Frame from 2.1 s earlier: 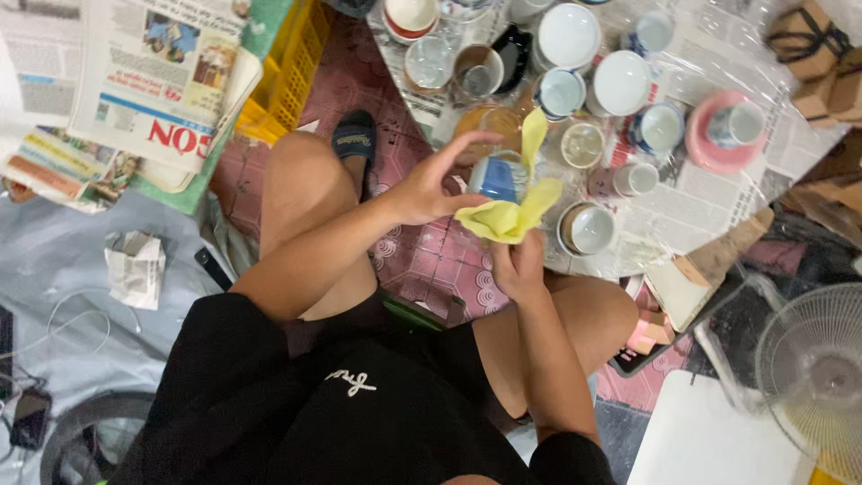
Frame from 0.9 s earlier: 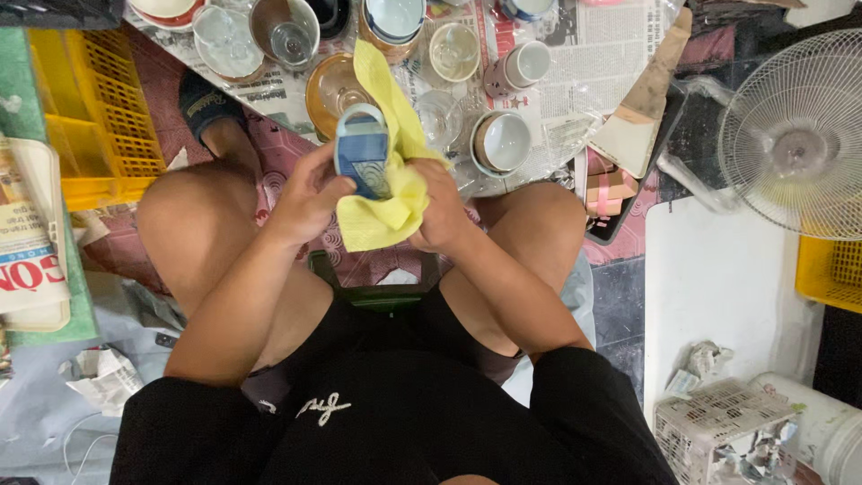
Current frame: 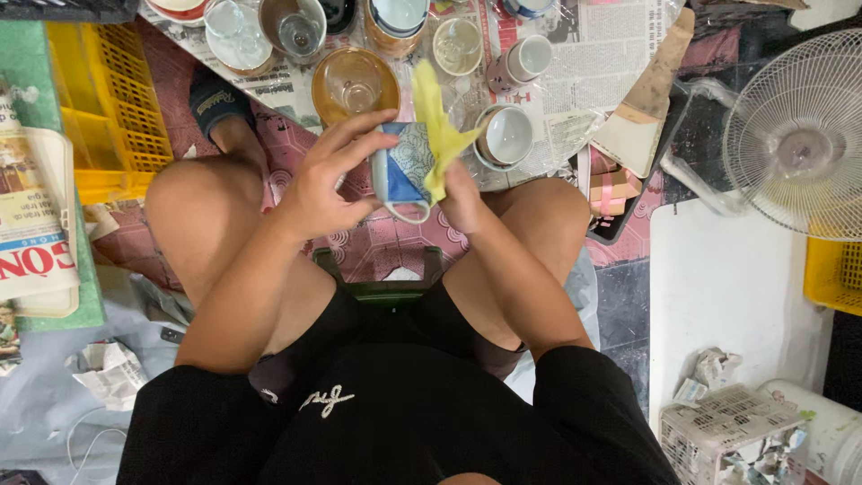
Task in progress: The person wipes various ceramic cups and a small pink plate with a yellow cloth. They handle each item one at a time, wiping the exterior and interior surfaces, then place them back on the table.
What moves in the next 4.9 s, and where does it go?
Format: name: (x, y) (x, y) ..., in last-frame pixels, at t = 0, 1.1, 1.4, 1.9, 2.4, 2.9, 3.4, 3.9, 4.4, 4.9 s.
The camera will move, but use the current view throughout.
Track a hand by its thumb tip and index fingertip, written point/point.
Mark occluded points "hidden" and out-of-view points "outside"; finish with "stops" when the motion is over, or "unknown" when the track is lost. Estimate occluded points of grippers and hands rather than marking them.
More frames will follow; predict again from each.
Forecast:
blue patterned mug: (404, 164) (394, 187) (399, 184) (404, 182) (410, 174) (375, 139) (418, 171) (570, 87) (534, 90) (548, 80)
yellow cloth: (440, 135) (440, 178) (443, 174) (446, 177) (451, 158) (463, 127) (456, 130) (588, 96) (551, 100) (589, 95)
left hand: (385, 200)/(392, 133) (380, 191)/(379, 170) (385, 191)/(392, 168) (399, 218)/(399, 150) (403, 223)/(395, 132) (392, 186)/(353, 108) (425, 218)/(414, 136) (457, 197)/(452, 141) (463, 203)/(472, 153) (473, 171)/(488, 136)
right hand: (458, 158)/(412, 135) (406, 272)/(374, 186) (404, 271)/(374, 188) (417, 252)/(385, 182) (432, 214)/(403, 158) (462, 141)/(440, 138) (451, 167)/(445, 157) (593, 85)/(602, 105) (551, 92)/(568, 103) (629, 73)/(635, 70)

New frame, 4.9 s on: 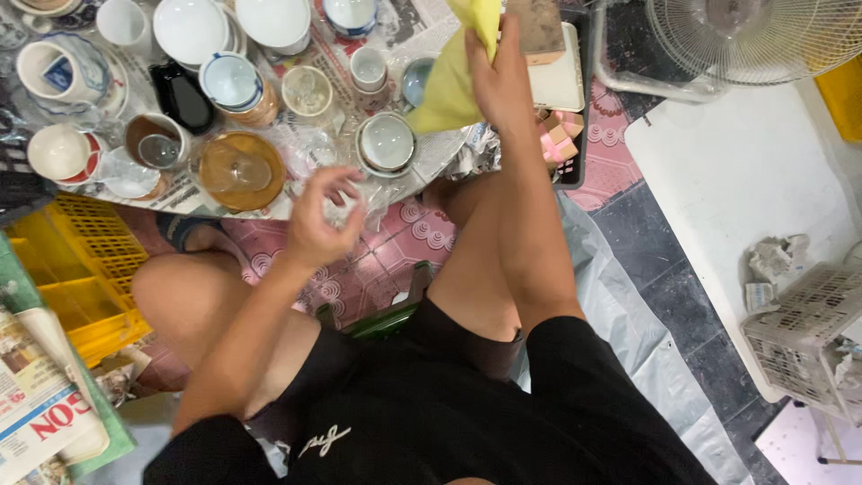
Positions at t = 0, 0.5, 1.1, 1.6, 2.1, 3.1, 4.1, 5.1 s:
yellow cloth: (455, 74) (436, 93) (459, 70) (423, 92) (282, 173) (286, 181) (254, 225) (243, 227)
white cup with blue floral pattern: hidden hidden hidden hidden (259, 256) (224, 259) (210, 247) (215, 242)
left hand: (363, 200)/(351, 168) (397, 19)/outside unknown
right hand: (474, 38)/(487, 30) (460, 92)/(460, 81) (489, 50)/(474, 62) (478, 26)/(473, 60) (300, 133)/(308, 140) (313, 155)/(310, 148) (290, 283)/(264, 224) (287, 286)/(243, 233)

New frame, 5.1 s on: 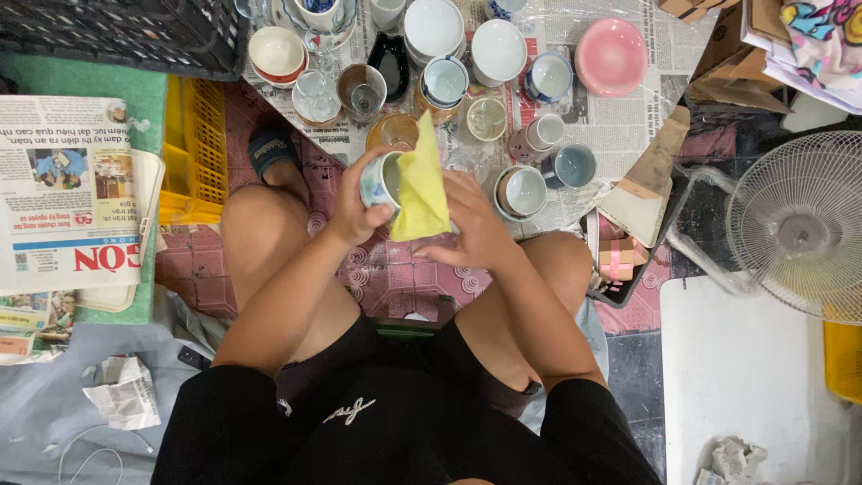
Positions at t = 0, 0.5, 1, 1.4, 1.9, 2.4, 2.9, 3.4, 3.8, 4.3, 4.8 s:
yellow cloth: (420, 186) (423, 177) (480, 149) (409, 191) (411, 206) (396, 219) (413, 218) (415, 200) (418, 191) (421, 190) (439, 198)
white cup with blue floral pattern: (382, 183) (396, 197) (396, 185) (387, 181) (390, 194) (387, 184) (414, 182) (401, 165) (408, 176) (412, 171) (436, 170)
left hand: (392, 210)/(403, 154) (388, 185)/(415, 161) (370, 172)/(407, 155) (389, 184)/(407, 157) (401, 201)/(414, 177) (395, 199)/(404, 161) (396, 205)/(418, 152) (387, 169)/(393, 144) (400, 179)/(408, 152) (403, 203)/(416, 135) (430, 219)/(430, 135)
right hand: (418, 253)/(419, 190) (437, 206)/(428, 187) (513, 153)/(519, 143) (436, 221)/(437, 205) (409, 245)/(401, 212) (406, 236)/(400, 222) (421, 225)/(437, 217) (428, 227)/(419, 188) (418, 220)/(420, 205) (422, 210)/(426, 199) (443, 213)/(447, 200)

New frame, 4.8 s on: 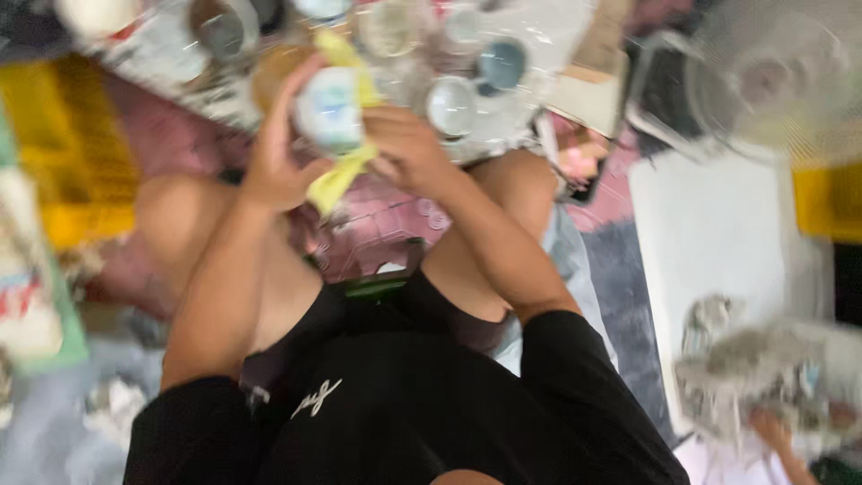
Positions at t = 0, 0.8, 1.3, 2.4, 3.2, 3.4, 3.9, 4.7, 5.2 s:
yellow cloth: (350, 141) (456, 217) (424, 210) (423, 187) (427, 196) (426, 192) (434, 189) (426, 180) (425, 189)
white cup with blue floral pattern: (330, 109) (472, 204) (425, 186) (404, 147) (421, 165) (415, 154) (404, 146) (432, 166) (408, 165)
left hand: (341, 170)/(310, 69) (462, 214)/(466, 161) (398, 188)/(430, 154) (400, 171)/(401, 129) (409, 171)/(421, 141) (402, 162)/(412, 145) (395, 165)/(401, 144) (423, 215)/(415, 158) (402, 188)/(406, 150)
right hand: (361, 158)/(360, 141) (452, 217)/(448, 208) (435, 221)/(433, 209) (427, 210)/(425, 198) (437, 209)/(435, 202) (435, 210)/(436, 202) (438, 210)/(432, 199) (431, 204)/(431, 196) (429, 214)/(426, 203)

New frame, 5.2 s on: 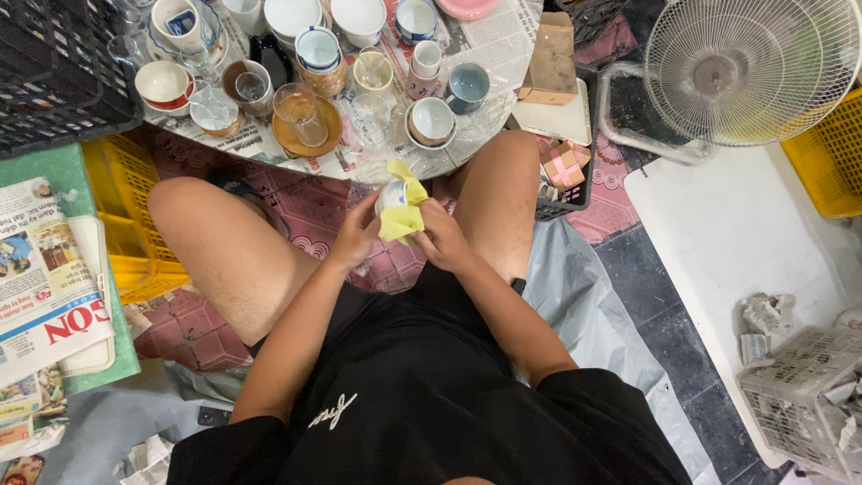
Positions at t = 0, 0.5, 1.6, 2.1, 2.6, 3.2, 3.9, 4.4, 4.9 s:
yellow cloth: (403, 209) (401, 210) (393, 221) (398, 216) (389, 224) (398, 212) (437, 217) (441, 233) (447, 225)
white cup with blue floral pattern: (392, 198) (399, 191) (383, 206) (394, 195) (379, 212) (395, 212) (380, 210) (433, 56) (473, 68)
left hand: (387, 216)/(390, 188) (401, 241)/(387, 178) (381, 228)/(385, 195) (399, 241)/(385, 178) (355, 206)/(388, 209) (399, 238)/(399, 199) (382, 242)/(371, 183) (439, 66)/(432, 52) (469, 95)/(467, 60)
right hand: (410, 231)/(405, 219) (411, 229)/(407, 219) (403, 238)/(399, 228) (408, 231)/(402, 220) (398, 243)/(397, 233) (409, 222)/(399, 219) (468, 225)/(453, 222) (477, 242)/(467, 233) (485, 229)/(469, 221)

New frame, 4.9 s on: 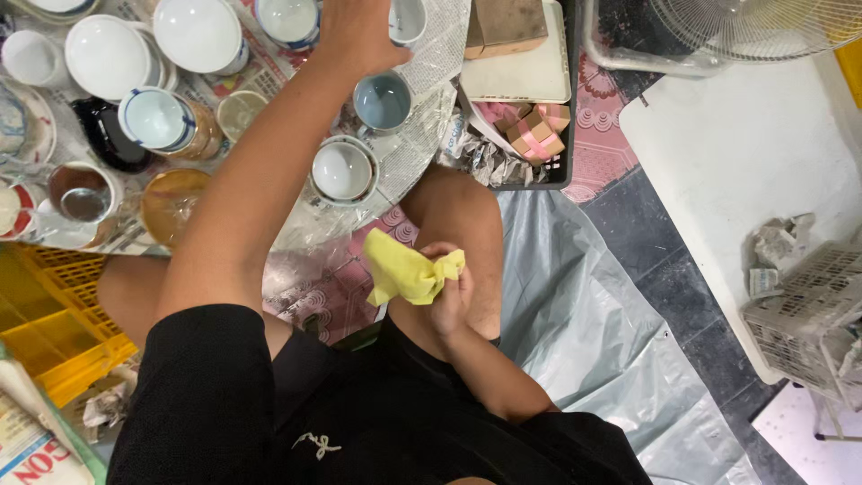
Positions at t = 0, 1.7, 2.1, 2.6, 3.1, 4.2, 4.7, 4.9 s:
yellow cloth: (408, 269) (402, 250) (409, 239) (305, 336) (284, 374) (255, 325) (312, 336) (353, 289)
small pink plate: hidden outside (310, 302) (307, 277) (293, 278) (287, 280) (268, 284) (284, 297)
left hand: (408, 57)/(392, 1) outside (262, 317)/(287, 281) (282, 299)/(292, 270) (257, 300)/(279, 274) (248, 300)/(259, 270) (227, 307)/(238, 277) (237, 316)/(250, 284)
right hand: (453, 270)/(434, 252) (448, 233)/(436, 218) (454, 225)/(435, 206) (327, 311)/(311, 303) (301, 369)/(263, 364) (274, 353)/(239, 302) (334, 325)/(286, 323) (358, 303)/(341, 285)

